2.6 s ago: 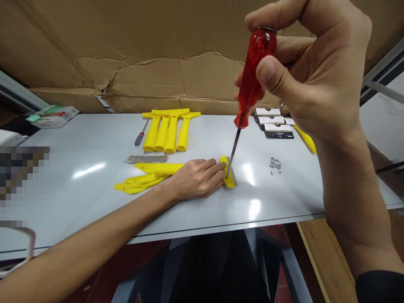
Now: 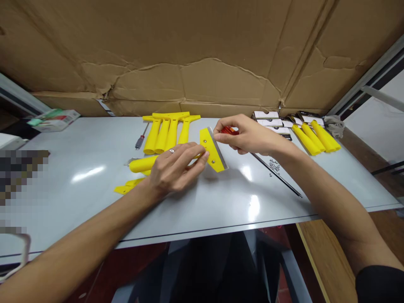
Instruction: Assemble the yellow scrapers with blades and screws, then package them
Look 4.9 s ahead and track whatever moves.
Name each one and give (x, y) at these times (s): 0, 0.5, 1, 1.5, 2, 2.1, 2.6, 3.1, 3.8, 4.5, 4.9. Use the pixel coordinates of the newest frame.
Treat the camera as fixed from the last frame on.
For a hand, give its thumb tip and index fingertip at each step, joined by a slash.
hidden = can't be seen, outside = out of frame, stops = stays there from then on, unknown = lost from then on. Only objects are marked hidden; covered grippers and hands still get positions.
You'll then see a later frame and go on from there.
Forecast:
red-handled screwdriver: (259, 159) (266, 142) (273, 125) (287, 114) (270, 121) (269, 120) (269, 121) (270, 121) (283, 113) (280, 117) (280, 117)
yellow scraper with blade: (182, 158) (189, 162) (182, 153) (187, 160) (195, 174) (194, 174) (192, 175) (194, 176) (192, 169) stops
left hand: (199, 158)/(210, 160) (204, 161)/(211, 162) (198, 152)/(210, 150) (210, 170)/(222, 170) (220, 196)/(230, 189) (220, 198)/(231, 191) (219, 201)/(229, 193) (222, 194)/(228, 189) (217, 173)/(227, 172) (214, 182)/(225, 176) (219, 177)/(226, 171)

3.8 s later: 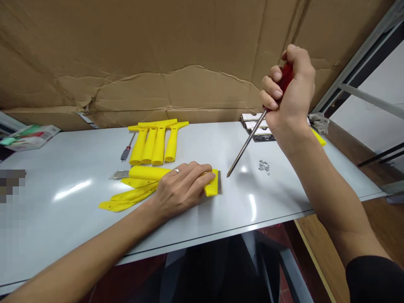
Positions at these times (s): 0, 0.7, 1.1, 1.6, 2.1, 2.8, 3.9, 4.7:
red-handled screwdriver: (263, 115) (260, 119) (260, 119) (221, 151) (215, 163) (216, 166) (218, 150) (217, 144)
yellow scraper with blade: (178, 177) (177, 177) (177, 174) (171, 172) (172, 173) (167, 175) hidden (170, 155)
left hand: (205, 179)/(214, 177) (203, 188)/(213, 181) (207, 182)/(214, 176) (200, 178)/(203, 174) (199, 177)/(202, 179) (198, 178)/(194, 188) unknown
right hand: (282, 45)/(288, 63) (280, 42)/(286, 60) (276, 44)/(284, 60) (208, 165)/(223, 159) (216, 172)/(223, 168) (209, 173)/(219, 173) (205, 175)/(206, 166) (198, 161)/(206, 161)

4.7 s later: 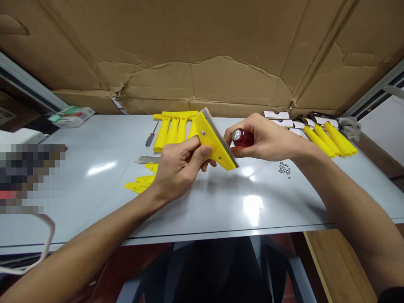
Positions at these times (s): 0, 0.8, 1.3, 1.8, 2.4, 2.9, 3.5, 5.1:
red-handled screwdriver: (245, 139) (250, 132) (246, 132) (244, 132) (245, 131) (290, 114) (318, 93) (331, 89)
yellow scraper with blade: (197, 145) (196, 146) (191, 142) (192, 141) (189, 138) (188, 153) (201, 165) (216, 177)
pile of small screws: (285, 169) (289, 177) stops
left hand: (211, 145)/(206, 164) (213, 143)/(207, 157) (207, 137)/(206, 149) (209, 138)/(206, 152) (208, 137)/(207, 143) (218, 155)/(217, 146) (224, 174)/(236, 177) (177, 172)/(177, 182)
right hand: (225, 155)/(231, 156) (222, 149)/(224, 147) (220, 148)/(224, 145) (221, 149)/(228, 146) (219, 150)/(229, 145) (216, 122)/(232, 119) (299, 22)/(325, 57) (328, 15)/(341, 46)

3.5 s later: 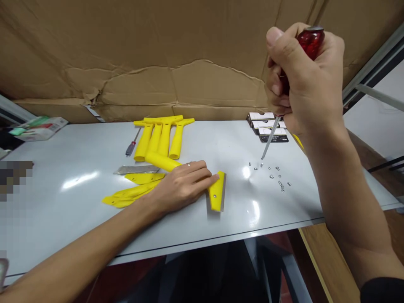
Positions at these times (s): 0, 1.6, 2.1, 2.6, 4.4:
red-handled screwdriver: (284, 98) (297, 93) (316, 87) (375, 82) (286, 162)
yellow scraper with blade: (186, 173) (204, 183) stops
left hand: (210, 180)/(222, 182) (161, 182)/(163, 191) (150, 183)/(161, 188) (192, 180)/(191, 183) (264, 176)/(268, 165)
right hand: (255, 31)/(286, 63) (284, 24)/(299, 53) outside/(343, 23) (318, 50)/(320, 64) (283, 175)/(281, 169)

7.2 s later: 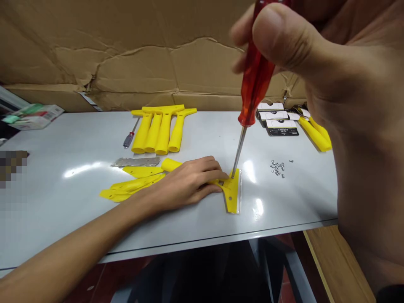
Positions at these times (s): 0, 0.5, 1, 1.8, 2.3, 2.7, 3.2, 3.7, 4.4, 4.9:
red-handled screwdriver: (249, 111) (253, 111) (251, 114) (243, 109) (279, 97) (289, 93) (301, 89) (308, 81) (303, 82) (298, 70)
yellow scraper with blade: (208, 178) (208, 177) (208, 179) (208, 177) (208, 178) (201, 174) (176, 147) (182, 154) (191, 163) (193, 185)
small screw: hidden hidden hidden hidden hidden hidden hidden hidden (271, 146) (220, 170)
left hand: (223, 187)/(230, 181) (223, 187)/(228, 180) (224, 186)/(227, 180) (223, 186)/(233, 180) (221, 187)/(235, 179) (213, 175)/(231, 167) (196, 148)/(196, 140) (200, 138)/(195, 134) (213, 150)/(208, 144) (226, 179)/(215, 168)

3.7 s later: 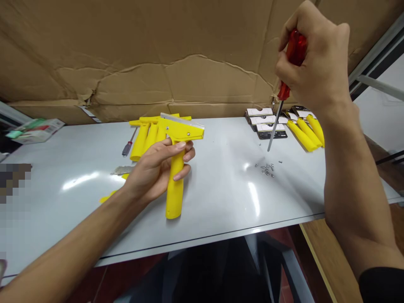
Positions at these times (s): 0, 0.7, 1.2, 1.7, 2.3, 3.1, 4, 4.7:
red-handled screwdriver: (284, 93) (282, 93) (270, 87) (269, 88) (266, 90) (266, 90) (263, 91) (263, 93)
yellow scraper with blade: (177, 160) (185, 169) (185, 189) (183, 193) stops
small screw: hidden (259, 149) (211, 173) stops
left hand: (192, 146)/(188, 142) (204, 155)/(200, 150) (218, 181)/(208, 172) (218, 187)/(208, 179) (218, 187)/(206, 181) (220, 187)/(202, 184) (223, 188)/(208, 181) (220, 189)/(209, 182)
right hand: (290, 63)/(285, 53) (291, 66)/(286, 56) (289, 28)/(291, 26) (282, 41)/(286, 29) (278, 45)/(286, 36) (281, 40)/(289, 31) (272, 50)/(281, 41) (274, 50)/(283, 43)

